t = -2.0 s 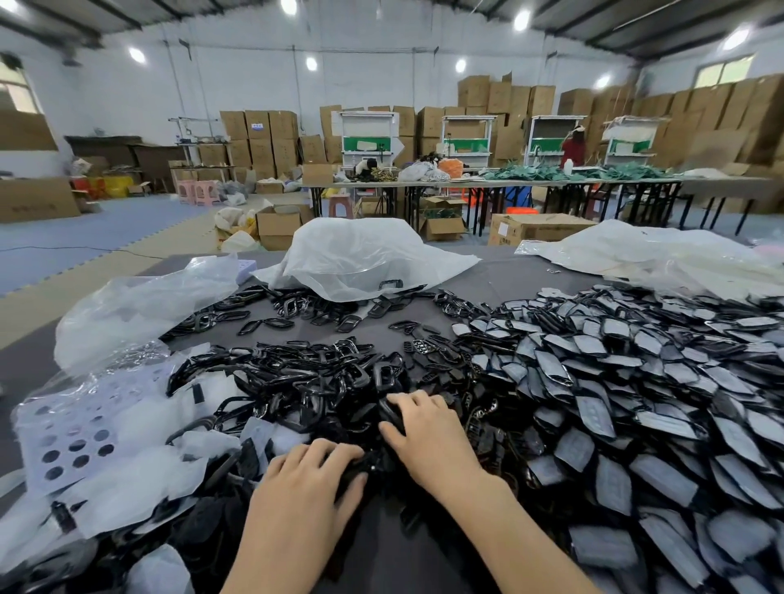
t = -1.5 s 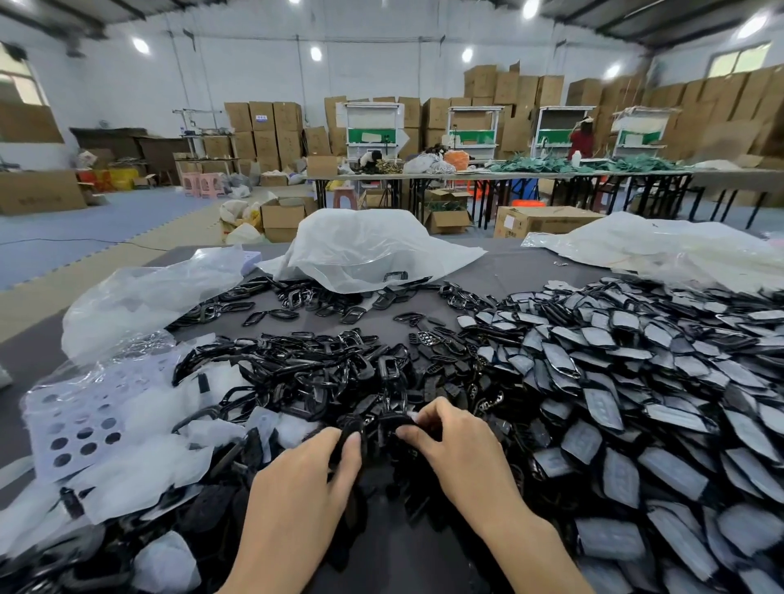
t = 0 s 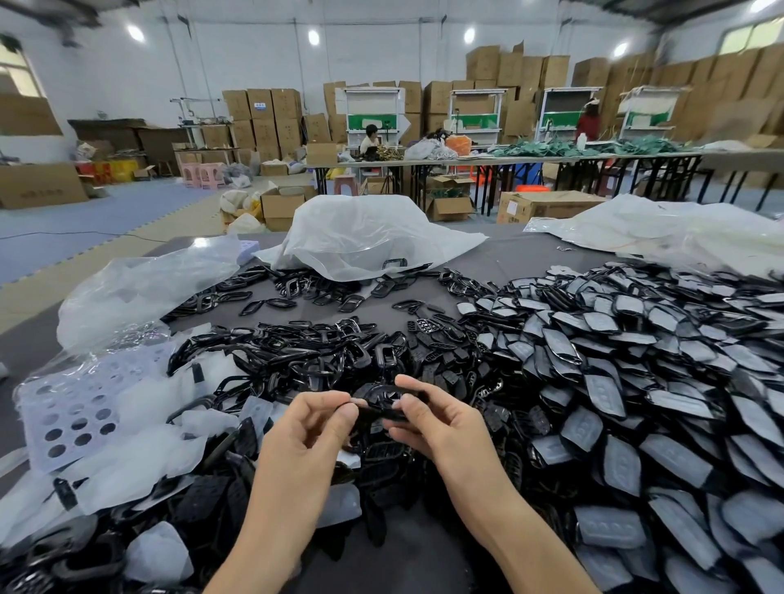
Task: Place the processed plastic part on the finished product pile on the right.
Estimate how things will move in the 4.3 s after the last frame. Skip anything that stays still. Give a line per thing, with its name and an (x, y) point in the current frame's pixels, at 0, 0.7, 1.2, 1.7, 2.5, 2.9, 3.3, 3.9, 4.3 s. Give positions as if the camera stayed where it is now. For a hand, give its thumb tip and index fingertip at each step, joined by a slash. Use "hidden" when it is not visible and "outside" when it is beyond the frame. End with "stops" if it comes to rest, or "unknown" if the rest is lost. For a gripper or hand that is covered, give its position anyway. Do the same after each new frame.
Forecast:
black plastic key fob shell: (385, 400) (364, 420) (362, 436) (386, 418) (400, 396) (396, 390) (388, 394) (402, 396) (404, 398)
black button insert: (365, 405) (364, 420) (362, 436) hidden hidden hidden hidden hidden hidden
translucent white cover: hidden hidden hidden hidden (303, 418) (351, 405) (359, 432) (338, 402) (365, 425)
left hand: (354, 410)/(357, 402) (358, 416)/(368, 392) (359, 432)/(367, 395) (326, 410)/(332, 387) (306, 390)/(298, 398) (337, 411)/(344, 407) (372, 427)/(382, 423) (326, 423)/(353, 389) (349, 425)/(381, 410)
right hand: (401, 396)/(390, 379) (393, 393)/(358, 395) (386, 396)/(350, 402) (379, 415)/(375, 401) (401, 396)/(400, 382) (398, 393)/(391, 378) (393, 398)/(381, 383) (404, 396)/(404, 384) (405, 397)/(404, 384)

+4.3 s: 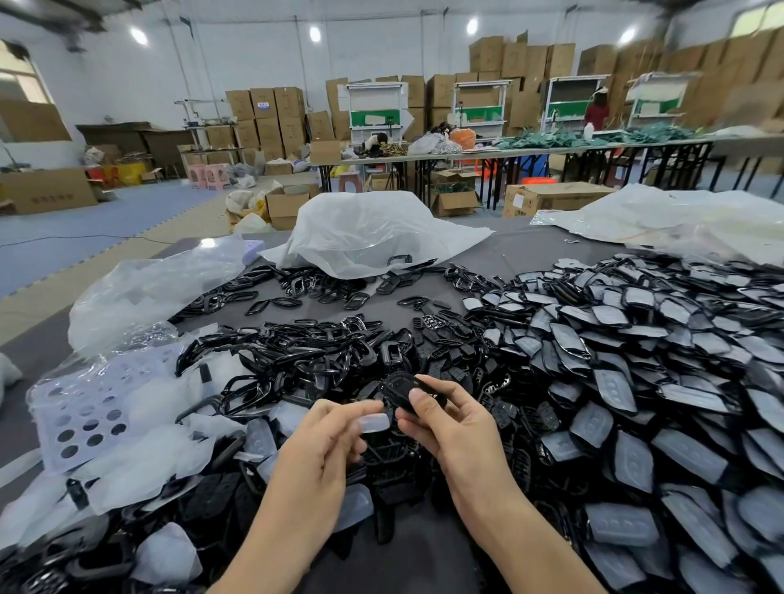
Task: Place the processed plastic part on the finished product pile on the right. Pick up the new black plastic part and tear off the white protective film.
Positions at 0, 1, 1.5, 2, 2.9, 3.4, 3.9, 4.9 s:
black plastic key fob shell: (410, 394) (374, 420) (378, 419) (391, 420) (384, 416) (384, 417) (396, 438) (372, 426)
translucent white cover: (371, 423) (370, 420) (374, 419) (387, 418) (380, 416) (382, 419) (394, 443) (372, 426)
left hand: (356, 423)/(386, 407) (364, 421)/(355, 392) (365, 426)/(369, 407) (358, 422)/(379, 398) (359, 416)/(365, 412) (362, 421)/(372, 411) (378, 428)/(399, 405) (355, 416)/(364, 417)
right hand: (411, 393)/(410, 381) (372, 412)/(367, 403) (376, 418)/(373, 407) (378, 418)/(374, 405) (382, 412)/(375, 400) (384, 408)/(377, 404) (377, 425)/(383, 424) (370, 415)/(360, 410)

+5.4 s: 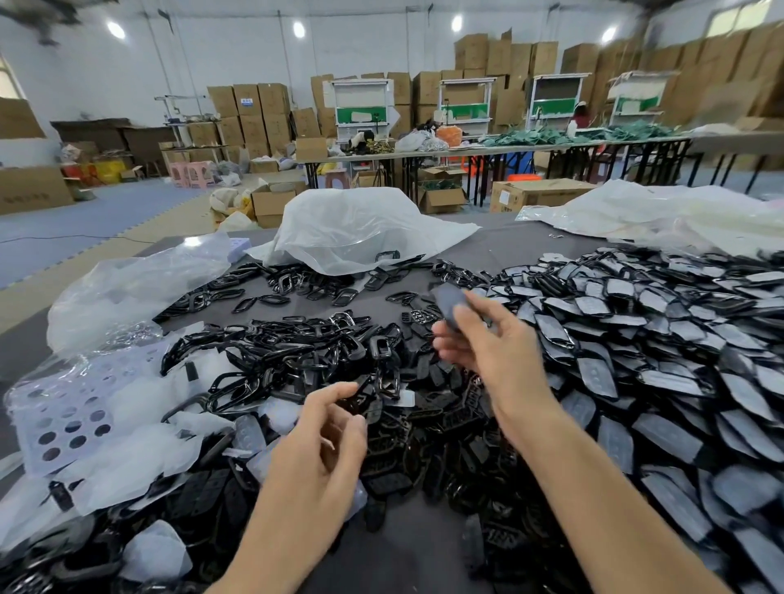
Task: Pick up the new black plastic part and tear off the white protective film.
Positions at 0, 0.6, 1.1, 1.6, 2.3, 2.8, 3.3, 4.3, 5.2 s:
black button insert: hidden hidden (313, 395) (291, 391) (313, 390) (336, 401) (357, 402) hidden hidden
black plastic key fob shell: hidden hidden hidden (409, 402) (398, 386) (395, 383) (364, 401) (452, 363) (412, 372)
translucent white cover: hidden hidden hidden (402, 430) (402, 430) (402, 430) (406, 427) (414, 423) (369, 392)
left hand: (363, 422)/(366, 393) (345, 467)/(339, 446) (311, 390)/(329, 381) (294, 381)/(316, 371) (317, 395)/(329, 373) (338, 407)/(365, 391) (345, 413)/(347, 405) (411, 418)/(408, 411) (370, 400)/(377, 394)
right hand: (453, 314)/(455, 290) (365, 413)/(362, 384) (382, 417)/(392, 382) (401, 405)/(383, 404) (411, 384)/(408, 367) (409, 383)/(405, 355) (375, 399)/(364, 380) (454, 361)/(456, 356) (418, 374)/(417, 368)

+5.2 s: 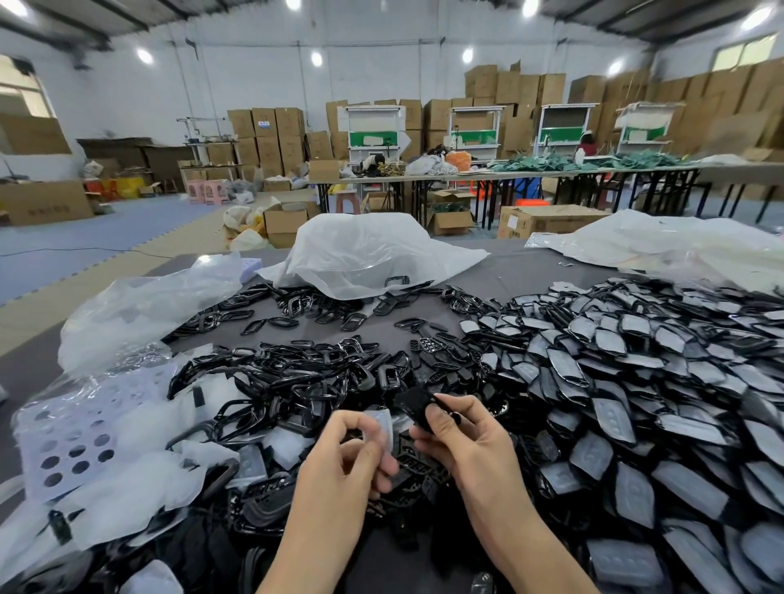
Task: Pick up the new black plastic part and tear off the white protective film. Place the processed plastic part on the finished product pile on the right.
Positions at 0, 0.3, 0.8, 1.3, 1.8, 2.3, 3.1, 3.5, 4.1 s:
black plastic key fob shell: (423, 408) (436, 402) (430, 406) (398, 419) (381, 430) (390, 434) (409, 433) (413, 436) (403, 438)
translucent white cover: (379, 429) (385, 442) (388, 447) (394, 441) (381, 431) (391, 434) (408, 433) (413, 436) (404, 438)
left hand: (379, 435)/(386, 431) (399, 451)/(409, 431) (411, 450)/(419, 435) (385, 432)/(390, 424) (381, 430)/(372, 417) (383, 429)/(385, 430) (377, 433)/(392, 429) stops
right hand: (429, 411)/(428, 404) (438, 407)/(441, 404) (432, 410)/(436, 404) (401, 428)/(402, 422) (395, 428)/(389, 416) (401, 422)/(393, 420) (397, 428)/(393, 415) (395, 432)/(388, 420) (390, 437)/(377, 419)

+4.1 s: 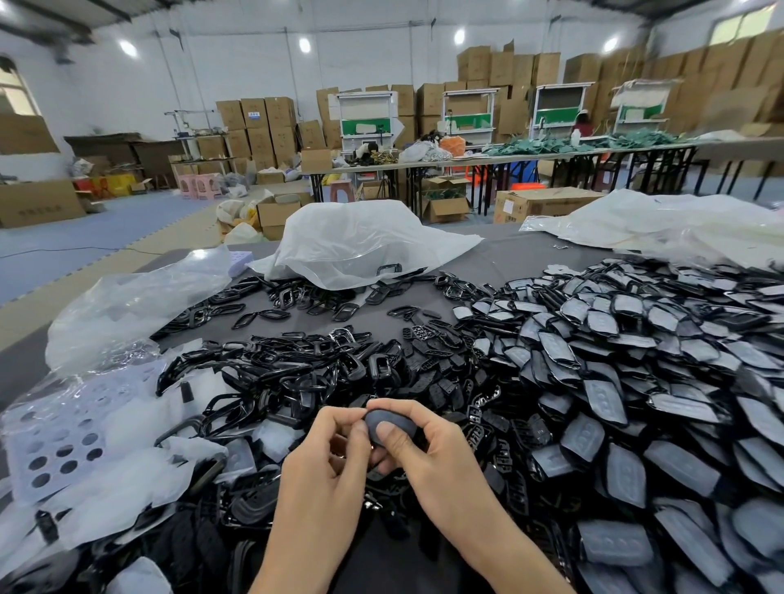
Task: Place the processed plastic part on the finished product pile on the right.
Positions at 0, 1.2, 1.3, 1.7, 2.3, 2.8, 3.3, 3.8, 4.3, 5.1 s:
black plastic key fob shell: (391, 427) (399, 434) (403, 438) (419, 425) (388, 428) (396, 411) hidden hidden hidden hidden
translucent white cover: (391, 427) (398, 437) (402, 441) (418, 426) (388, 428) (396, 411) hidden hidden hidden hidden
black plastic key fob shell: hidden hidden hidden hidden hidden hidden hidden hidden (382, 374) (420, 397)
left hand: (365, 428)/(376, 421) (382, 434)/(396, 425) (381, 429)/(402, 419) (413, 473)/(438, 453) (381, 430)/(390, 415) (354, 429)/(368, 399) (456, 530)/(447, 472) (377, 458)/(366, 459) (350, 412)/(365, 397) (344, 424)/(335, 391)
right hand: (378, 427)/(364, 409) (385, 427)/(388, 420) (387, 431)/(391, 426) (405, 409)/(418, 416) (384, 413)/(373, 410) (399, 407)/(400, 399) (492, 342)/(540, 314) (396, 397)/(387, 376) (387, 368)/(376, 353) (407, 408)/(410, 378)

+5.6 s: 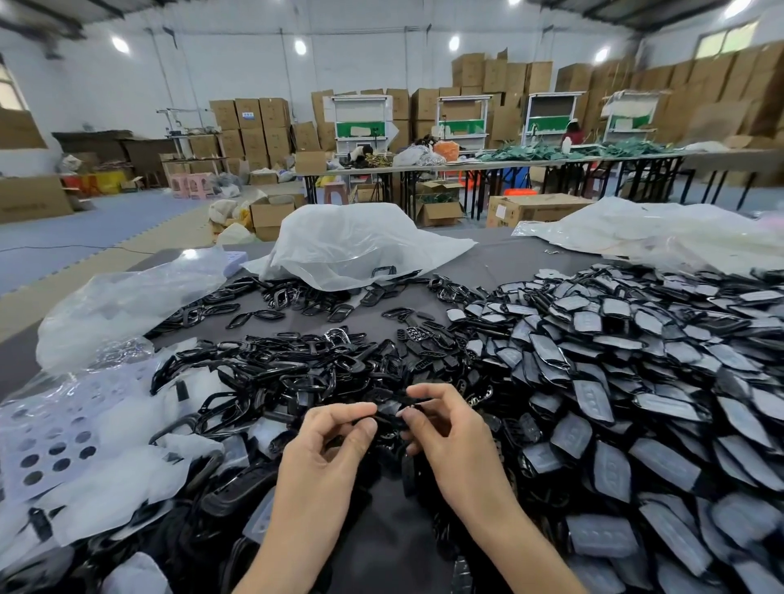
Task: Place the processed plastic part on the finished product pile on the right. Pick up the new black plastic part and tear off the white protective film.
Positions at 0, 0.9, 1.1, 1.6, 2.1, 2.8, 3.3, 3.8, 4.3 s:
black plastic key fob shell: (393, 410) (372, 419) (378, 418) (396, 415) (398, 416) (400, 414) (406, 409) (402, 411) (407, 398)
translucent white cover: hidden hidden hidden hidden hidden (291, 414) (351, 421) (395, 442) (381, 428)
left hand: (372, 424)/(378, 412) (360, 425)/(367, 411) (358, 418)/(371, 409) (263, 437)/(256, 432) (263, 433)/(259, 432) (280, 410)/(281, 416) (338, 408)/(350, 395) (381, 439)/(397, 423) (366, 428)/(367, 428)
right hand: (404, 410)/(402, 392) (378, 428)/(376, 411) (379, 427)/(380, 417) (397, 415)/(400, 410) (398, 415)/(401, 410) (400, 413)/(403, 408) (406, 411)/(410, 405) (396, 413)/(399, 402) (410, 405)/(409, 391)

